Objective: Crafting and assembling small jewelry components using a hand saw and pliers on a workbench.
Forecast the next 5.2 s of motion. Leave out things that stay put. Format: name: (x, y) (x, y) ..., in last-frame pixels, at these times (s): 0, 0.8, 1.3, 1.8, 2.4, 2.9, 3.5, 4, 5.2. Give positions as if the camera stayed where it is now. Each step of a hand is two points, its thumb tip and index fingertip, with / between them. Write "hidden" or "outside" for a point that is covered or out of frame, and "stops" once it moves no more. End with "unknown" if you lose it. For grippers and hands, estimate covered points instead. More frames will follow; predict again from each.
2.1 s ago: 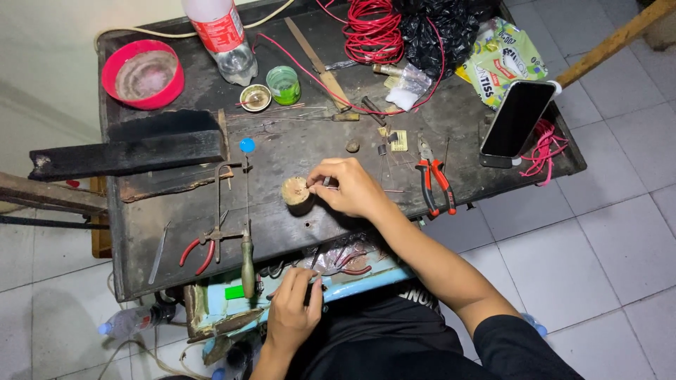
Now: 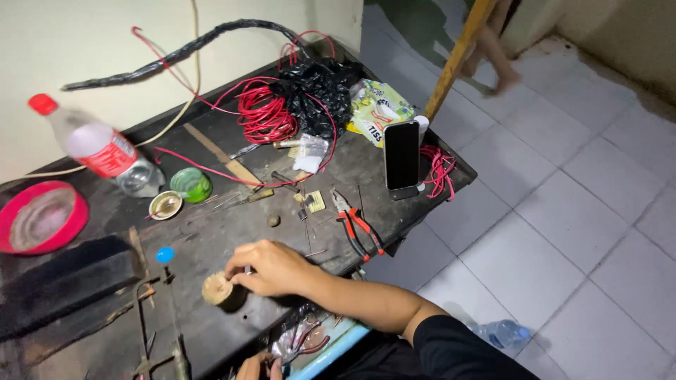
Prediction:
jeweler's saw with green handle: (162, 350) (162, 350) (162, 350) (164, 353) (215, 315) (230, 303) (231, 303) (222, 317) (215, 319)
blue-lined tool drawer: (280, 354) outside stops
thin copper wire workpiece: (278, 266) (269, 258) (264, 274) (264, 273) (262, 276) stops
left hand: (276, 360)/(275, 357) outside outside outside/(173, 376) (228, 373)/(206, 351) (230, 359)/(216, 333) (234, 360)/(217, 333) (229, 372)/(215, 348) (220, 376)/(218, 353)
right hand: (234, 277)/(227, 277) (228, 277)/(227, 275) (223, 286)/(225, 281) (230, 280)/(222, 282) (225, 284)/(226, 280) (229, 281)/(229, 278) (229, 280)/(232, 277) (223, 283)/(224, 281) (220, 283)/(224, 281)

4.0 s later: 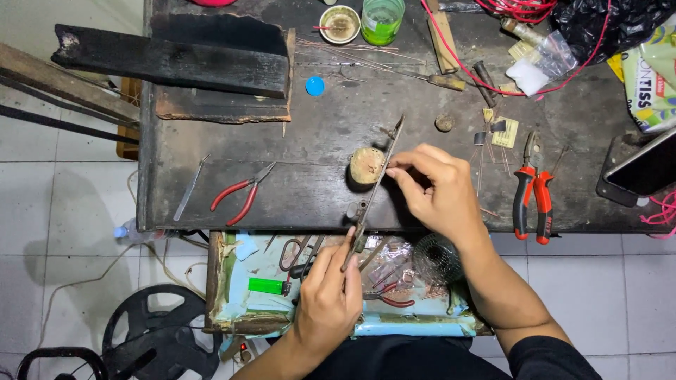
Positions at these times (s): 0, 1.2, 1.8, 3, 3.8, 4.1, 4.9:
left hand: (354, 260)/(353, 230) (351, 264)/(357, 240) (357, 248)/(362, 219) (353, 260)/(355, 229) (348, 276)/(347, 255) (347, 259)/(346, 236) (347, 254)/(350, 227)

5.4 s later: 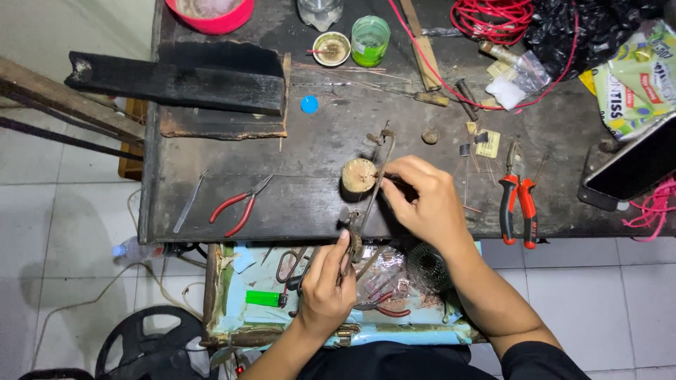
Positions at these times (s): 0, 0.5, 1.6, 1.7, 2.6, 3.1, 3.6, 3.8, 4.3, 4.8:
jeweler's saw with green handle: (363, 211) (362, 210) (362, 210) (362, 210) (362, 211) (363, 212) (374, 203) (373, 200) (369, 207) (362, 214)
left hand: (343, 260)/(344, 234) (346, 259)/(345, 235) (346, 258)/(346, 234) (346, 258)/(346, 234) (347, 258)/(346, 235) (344, 259)/(344, 235) (351, 253)/(353, 225) (351, 253)/(354, 223) (344, 267)/(348, 232) (343, 275)/(346, 238)

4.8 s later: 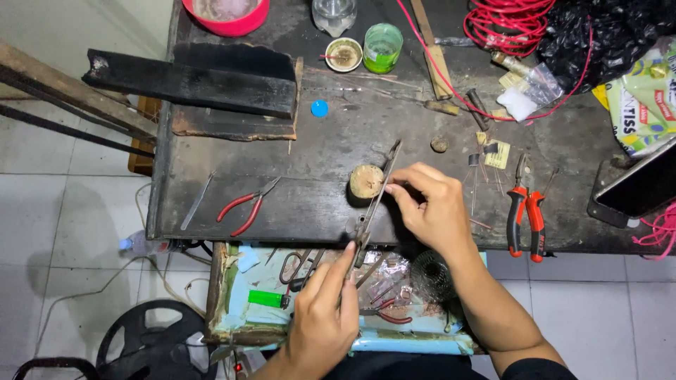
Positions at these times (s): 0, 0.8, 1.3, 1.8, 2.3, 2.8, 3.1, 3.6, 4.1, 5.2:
jeweler's saw with green handle: (369, 220) (370, 209) (385, 185) (383, 184) (383, 181) (383, 179) (321, 245) (322, 246) (326, 248) (310, 241)
small brown wax lump: (439, 145) (439, 145) (439, 145) (439, 145) (439, 145) (439, 145) (439, 145) (442, 145) (384, 205) (444, 135)
thin copper wire workpiece: (433, 205) (433, 205) (433, 204) (433, 205) (433, 204) (435, 206) (429, 201) (421, 196) stops
left hand: (347, 280)/(351, 244) (354, 266)/(354, 232) (362, 252)/(361, 218) (365, 252)/(361, 220) (365, 249)/(360, 219) (356, 259)/(351, 227) (329, 282)/(320, 256) (341, 290)/(346, 286) (341, 293)/(352, 271) (325, 284)/(333, 297)
right hand: (389, 184)/(389, 183) (386, 182)/(388, 181) (392, 183)/(392, 182) (391, 182)/(390, 183) (388, 183)/(389, 183) (389, 186)/(391, 187) (391, 185)/(391, 183) (436, 152)/(439, 130) (385, 218)/(391, 198) (441, 142)/(450, 134)

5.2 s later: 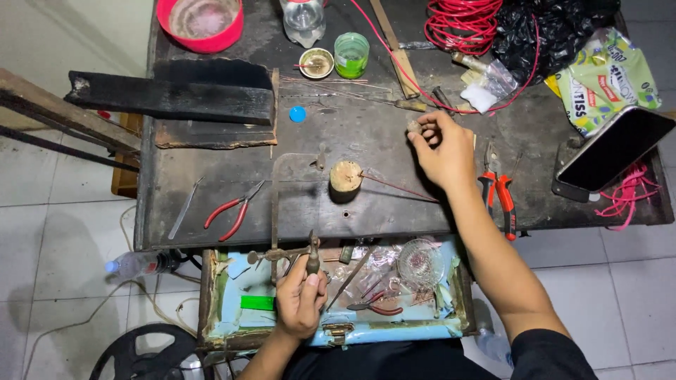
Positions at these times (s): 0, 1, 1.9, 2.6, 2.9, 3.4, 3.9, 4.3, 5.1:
jeweler's saw with green handle: (297, 234) (359, 198) (356, 193) (347, 192) (354, 187) (351, 197) (354, 185) (347, 203) (348, 195)
left hand: (314, 274)/(323, 287) (340, 247)/(340, 218) (341, 255)/(341, 223) (337, 249)/(334, 221) (340, 244)/(338, 214) (339, 255)/(336, 223) (342, 240)/(339, 211) (338, 259)/(335, 227) (337, 251)/(335, 220)
right hand: (412, 134)/(419, 127) (371, 175)/(373, 176) (368, 175)/(367, 174) stops

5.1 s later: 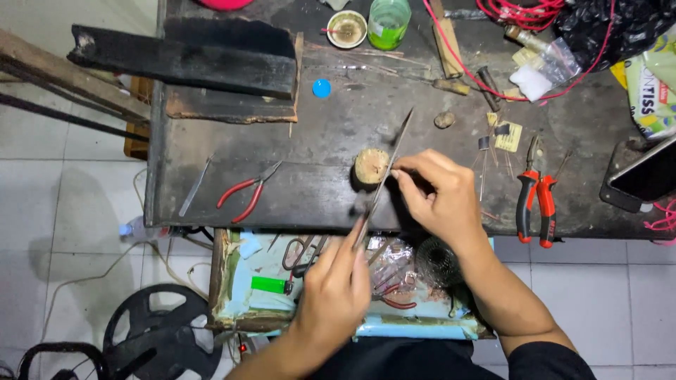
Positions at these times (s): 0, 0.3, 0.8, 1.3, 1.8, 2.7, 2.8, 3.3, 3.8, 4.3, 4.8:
jeweler's saw with green handle: (377, 192) (374, 200) (382, 188) (330, 229) (323, 202) (305, 198) (306, 198) (305, 200) (310, 205) (365, 212) (368, 205)
thin copper wire workpiece: (440, 193) (440, 195) (440, 195) (469, 185) (501, 211) (404, 276) (408, 275) (436, 243) (455, 188) (442, 178) (437, 175)
left hand: (360, 253)/(361, 219) (357, 262)/(356, 230) (360, 249)/(362, 217) (330, 266)/(327, 247) (321, 255)/(318, 229) (321, 249)/(312, 223) (322, 249)/(313, 223) (322, 246)/(310, 222) (327, 254)/(319, 234) (338, 261)/(340, 238) (339, 259)/(348, 228)
right hand: (397, 170)/(396, 169) (396, 171)/(395, 170) (398, 170)/(397, 170) (423, 172)/(420, 168) (419, 194)/(416, 190) (423, 226)/(407, 213) (424, 225)/(408, 212) (434, 203)/(432, 193) (413, 170)/(406, 165) (395, 156)/(394, 153) (397, 156)/(393, 152)

